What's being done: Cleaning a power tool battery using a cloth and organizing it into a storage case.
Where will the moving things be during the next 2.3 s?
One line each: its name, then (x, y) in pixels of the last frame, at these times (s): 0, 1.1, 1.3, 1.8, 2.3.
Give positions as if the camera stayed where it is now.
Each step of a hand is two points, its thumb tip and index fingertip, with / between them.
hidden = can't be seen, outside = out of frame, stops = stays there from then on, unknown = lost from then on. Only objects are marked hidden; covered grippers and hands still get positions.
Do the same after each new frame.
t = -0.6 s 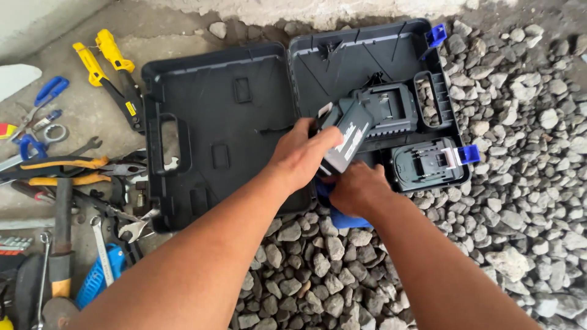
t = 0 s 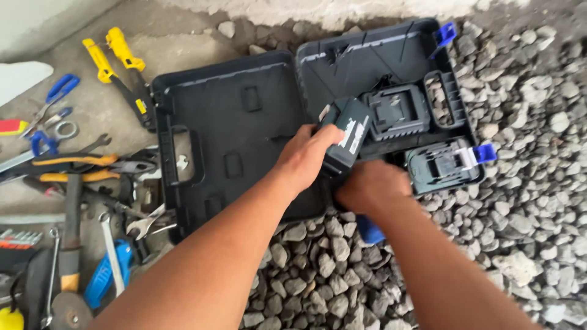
black Makita battery pack: (347, 136) (357, 155) (363, 164) (380, 178) (377, 182)
blue cloth: (369, 228) (466, 211) (513, 205) (499, 215) (507, 207)
left hand: (335, 130)/(324, 134) (354, 164)/(327, 132) (356, 190)/(343, 134) (365, 208)/(372, 151) (358, 209)/(365, 159)
right hand: (350, 190)/(360, 187) (435, 170)/(436, 177) (473, 172)/(451, 163) (465, 177)/(453, 172) (475, 167)/(462, 160)

